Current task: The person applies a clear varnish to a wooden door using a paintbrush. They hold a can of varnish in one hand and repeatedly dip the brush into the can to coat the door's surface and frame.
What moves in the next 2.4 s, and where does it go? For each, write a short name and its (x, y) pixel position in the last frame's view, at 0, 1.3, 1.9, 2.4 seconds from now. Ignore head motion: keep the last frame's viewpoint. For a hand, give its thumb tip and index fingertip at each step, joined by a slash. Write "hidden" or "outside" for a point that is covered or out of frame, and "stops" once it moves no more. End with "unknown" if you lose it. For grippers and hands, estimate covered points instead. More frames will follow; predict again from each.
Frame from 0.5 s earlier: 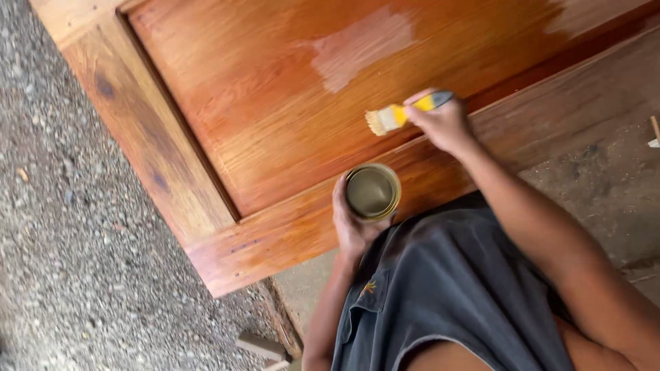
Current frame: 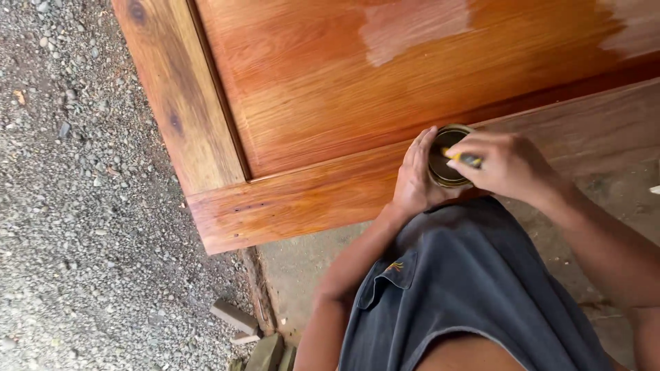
open metal varnish can: (454, 156) (345, 168) (340, 166) (336, 164)
yellow-handled paintbrush: (459, 158) (399, 53) (418, 49) (482, 38)
left hand: (470, 189)/(433, 130) (374, 185)/(312, 157) (368, 181)/(309, 155) (366, 181)/(305, 155)
right hand: (458, 161)/(454, 153) (394, 61)/(394, 63) (428, 48)/(430, 43) (482, 43)/(486, 36)

